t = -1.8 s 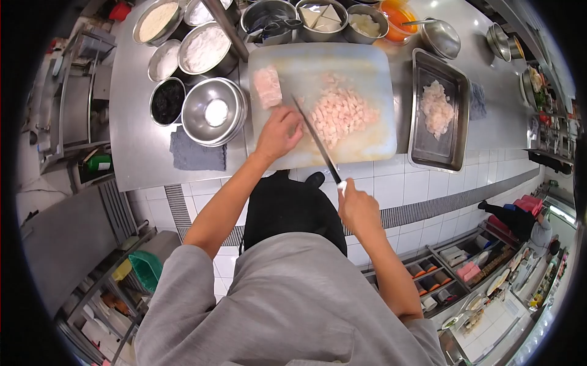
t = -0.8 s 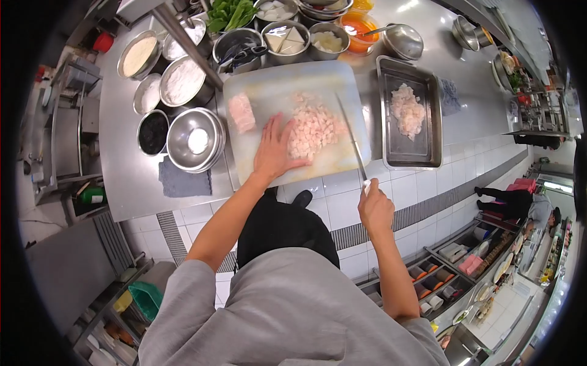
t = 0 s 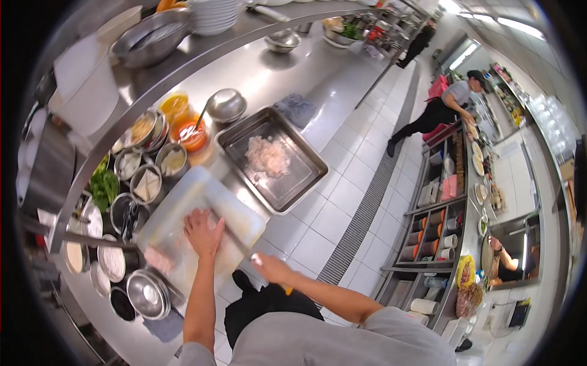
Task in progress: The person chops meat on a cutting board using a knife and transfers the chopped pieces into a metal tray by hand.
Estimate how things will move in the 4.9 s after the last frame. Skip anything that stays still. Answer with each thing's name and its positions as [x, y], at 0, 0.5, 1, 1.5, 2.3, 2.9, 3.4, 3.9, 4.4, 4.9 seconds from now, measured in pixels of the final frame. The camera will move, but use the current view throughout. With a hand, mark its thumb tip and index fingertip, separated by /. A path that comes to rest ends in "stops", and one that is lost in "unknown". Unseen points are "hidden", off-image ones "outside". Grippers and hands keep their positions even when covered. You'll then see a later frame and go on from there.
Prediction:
long knife with yellow handle: [246, 251] [218, 254] [250, 219] [303, 177] [223, 235] [231, 253] [220, 253] [303, 169] [273, 217] [246, 252]
pile of diced meat: [211, 226] [192, 232] [229, 176] [267, 157] stops
small heap of diced meat: hidden hidden [193, 235] [193, 235] [195, 242] [207, 234] [199, 238] [262, 152] hidden hidden
left hand: [218, 220]/[204, 209] [190, 225]/[183, 218] [232, 171]/[225, 160] [247, 159]/[245, 155] [214, 252]/[174, 241] [211, 224]/[200, 219] [188, 227]/[183, 223] [264, 142]/[262, 137] [184, 207]/[181, 202] [201, 252]/[187, 242]
right hand: [252, 261]/[256, 255] [227, 266]/[230, 260] [248, 230]/[252, 232] [307, 193]/[314, 191] [243, 236]/[241, 232] [238, 265]/[244, 263] [229, 264]/[235, 259] [311, 180]/[315, 173] [278, 226]/[284, 231] [258, 260]/[267, 263]

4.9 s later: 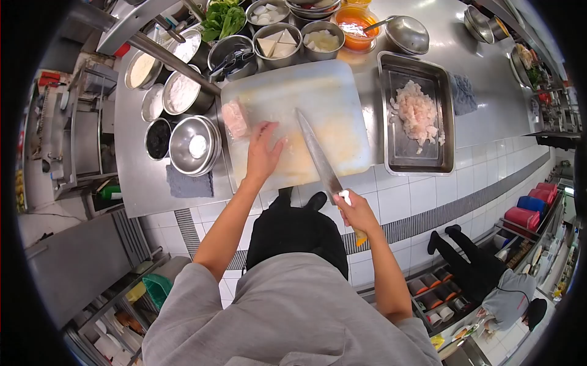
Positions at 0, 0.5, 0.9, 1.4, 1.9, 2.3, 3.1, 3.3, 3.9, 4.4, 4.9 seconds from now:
long knife with yellow handle: [330, 178] [308, 185] [418, 185] [427, 180] [340, 171] [341, 178] [334, 185] [327, 172] [325, 170] [321, 163] [316, 152]
block of pale pink meat: [235, 119] [235, 119] [235, 119] [235, 119] [258, 116] [301, 138] [307, 144] [307, 143] [305, 139] stops
left hand: [288, 144]/[282, 123] [289, 145]/[291, 138] [423, 125]/[430, 119] [397, 110]/[406, 97] [273, 120]/[256, 100] [301, 138]/[292, 114] [303, 143]/[310, 124] [302, 144]/[310, 129] [300, 144]/[304, 130] [302, 146]/[304, 133] [302, 147]/[303, 134]
right hand: [336, 194]/[340, 203] [313, 202]/[315, 209] [410, 206]/[406, 214] [418, 198]/[415, 204] [344, 189]/[350, 190] [343, 197]/[351, 199] [339, 221]/[348, 214] [333, 203]/[342, 198] [334, 201]/[343, 195] [333, 191]/[337, 188] [325, 180]/[332, 175]

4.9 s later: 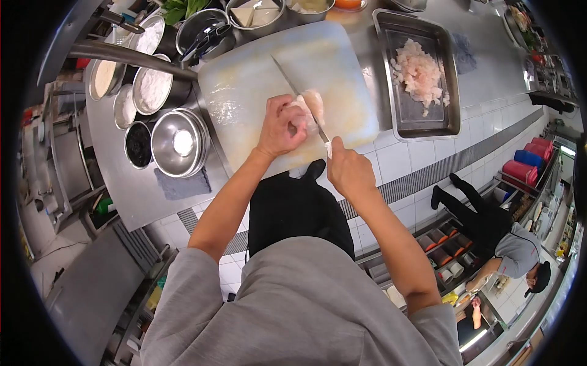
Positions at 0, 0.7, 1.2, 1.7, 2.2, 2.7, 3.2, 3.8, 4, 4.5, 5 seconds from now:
long knife with yellow handle: [318, 127] [330, 139] [351, 163] [344, 164] [335, 153] [322, 137] [334, 149] [322, 133] [333, 135] [339, 153] [343, 148]
right hand: [333, 157]/[340, 150] [341, 156]/[349, 153] [360, 191]/[369, 188] [359, 200]/[366, 191] [353, 182]/[355, 178] [339, 165]/[345, 157] [346, 174]/[353, 165] [336, 156]/[344, 149] [347, 165]/[355, 159] [359, 183]/[365, 181] [361, 173]/[367, 168]

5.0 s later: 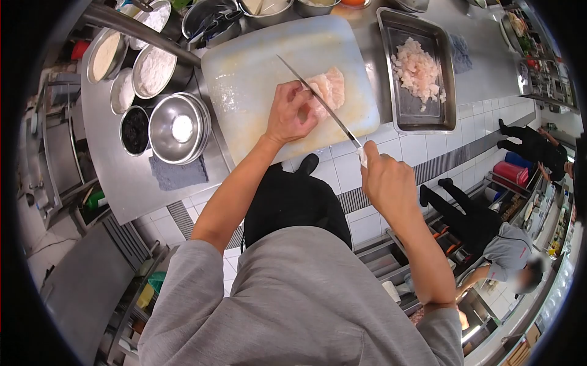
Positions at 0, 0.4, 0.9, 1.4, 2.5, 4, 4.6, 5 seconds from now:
long knife with yellow handle: [349, 135] [356, 133] [362, 130] [364, 128] [340, 119] [327, 123] [346, 107] [365, 119]
left hand: [311, 109]/[312, 92] [308, 108]/[312, 91] [310, 107]/[317, 87] [309, 109]/[320, 87] [309, 109]/[319, 90] [307, 110]/[310, 95] [312, 110]/[312, 90] [342, 96]/[347, 72]
right hand: [366, 159]/[373, 154] [370, 157]/[379, 153] [376, 152]/[382, 145] [376, 145]/[383, 152] [347, 136]/[353, 131] [334, 140]/[341, 138] [350, 126]/[356, 125] [366, 137]/[373, 137]

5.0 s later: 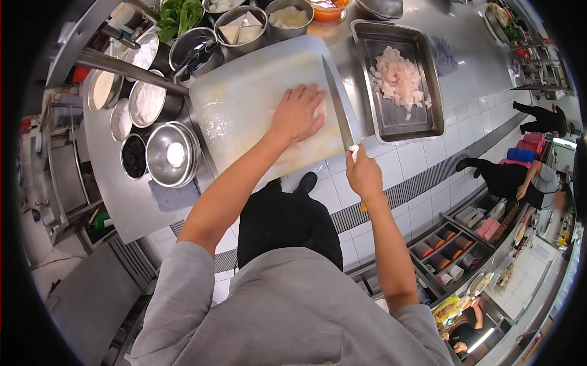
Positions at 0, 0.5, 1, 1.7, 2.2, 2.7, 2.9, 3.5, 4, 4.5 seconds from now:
long knife with yellow handle: [347, 135] [329, 155] [326, 143] [328, 156] [328, 160] [317, 138] [323, 153] [315, 139] [315, 144] [317, 154]
block of pale pink meat: [305, 114] [286, 124] [286, 125] [285, 124] [286, 125] [286, 124] [287, 124] [289, 123] stops
left hand: [321, 114]/[323, 90] [301, 119]/[303, 99] [299, 118]/[302, 104] [295, 121]/[298, 105] [294, 120]/[298, 108] [288, 124]/[291, 113] [292, 125]/[296, 114] [290, 126]/[293, 114] [291, 127]/[292, 114] [289, 124]/[288, 110]
right hand: [348, 151]/[356, 151] [335, 177]/[343, 173] [335, 167]/[343, 161] [335, 180]/[343, 173] [334, 180]/[343, 173] [328, 161]/[336, 157] [335, 177]/[342, 171] [326, 160]/[333, 156] [326, 164]/[333, 159] [328, 175]/[337, 170]

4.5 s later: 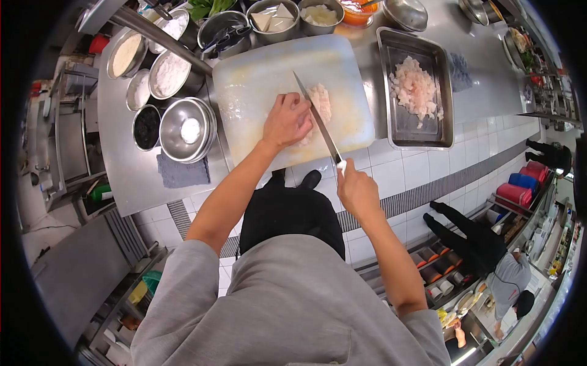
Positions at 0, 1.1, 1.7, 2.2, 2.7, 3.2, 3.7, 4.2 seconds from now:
long knife with yellow handle: [331, 147] [326, 140] [327, 143] [325, 142] [322, 137] [324, 145] [311, 128] [313, 127]
left hand: [308, 115]/[309, 102] [302, 119]/[305, 108] [301, 118]/[300, 107] [299, 124]/[302, 111] [299, 121]/[300, 108] [295, 124]/[299, 111] [294, 122]/[297, 109] [291, 124]/[293, 111]
right hand: [340, 169]/[348, 166] [338, 163]/[345, 158] [337, 164]/[344, 160] [335, 161]/[343, 155] [331, 154]/[338, 149] [337, 167]/[344, 160] [324, 150]/[330, 144] [324, 146]/[333, 140]

